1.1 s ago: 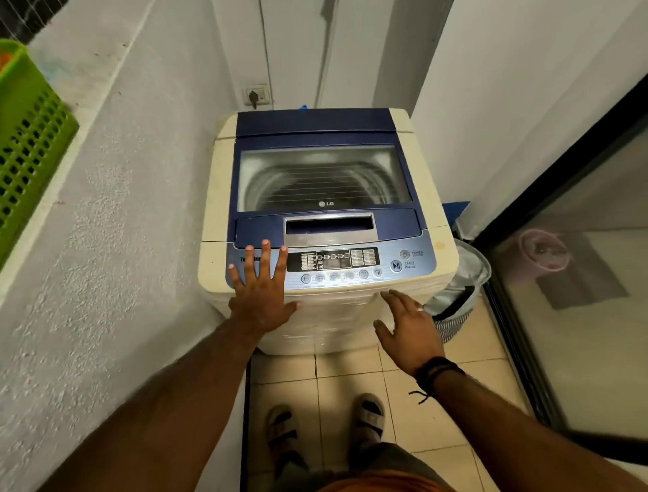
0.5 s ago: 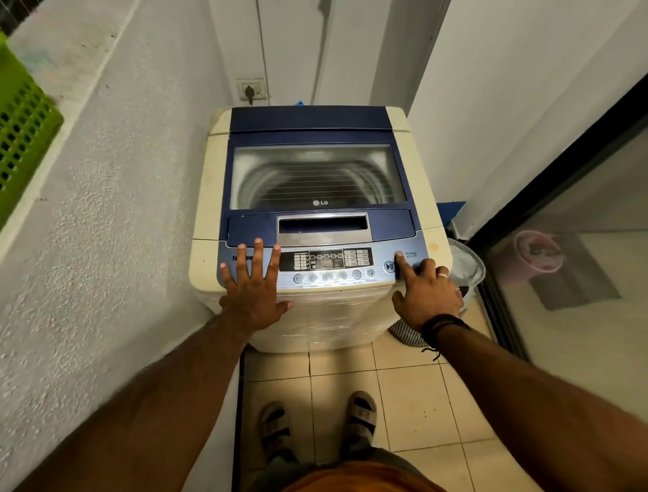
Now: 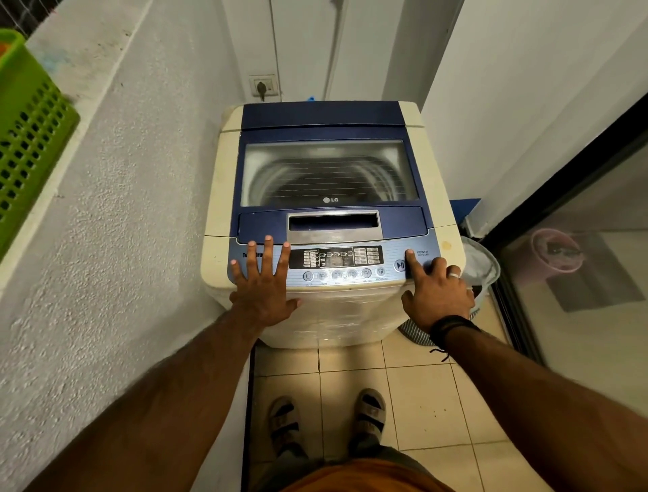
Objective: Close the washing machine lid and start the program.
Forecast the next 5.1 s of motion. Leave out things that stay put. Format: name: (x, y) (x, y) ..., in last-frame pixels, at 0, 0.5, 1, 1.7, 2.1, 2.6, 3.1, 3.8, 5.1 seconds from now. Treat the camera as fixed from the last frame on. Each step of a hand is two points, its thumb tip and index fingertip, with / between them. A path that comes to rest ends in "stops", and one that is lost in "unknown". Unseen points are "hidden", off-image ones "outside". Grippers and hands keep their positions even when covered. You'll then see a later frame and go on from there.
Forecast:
right hand: (404, 291)/(415, 250) (407, 287)/(414, 249) (404, 295)/(420, 255) (391, 310)/(408, 266) (330, 326)/(330, 277) (324, 327)/(325, 272) (320, 326)/(324, 270) (320, 326)/(324, 270) (385, 305)/(400, 261)

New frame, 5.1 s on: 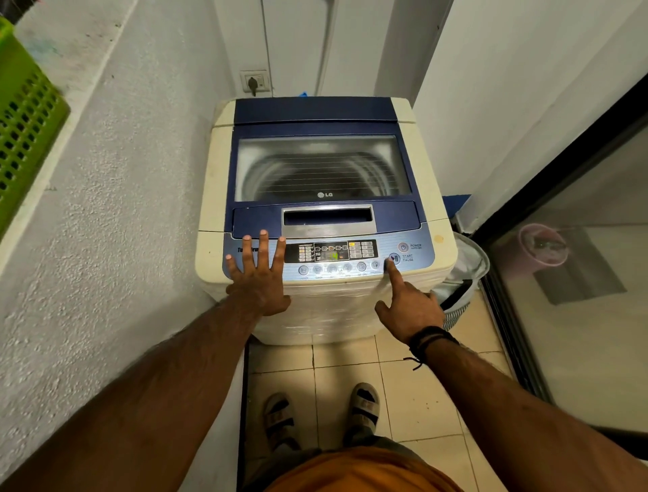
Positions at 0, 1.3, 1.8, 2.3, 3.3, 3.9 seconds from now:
right hand: (380, 298)/(394, 254) (388, 298)/(398, 253) (385, 314)/(402, 258) (382, 315)/(401, 259) (394, 366)/(396, 338) (390, 327)/(390, 312)

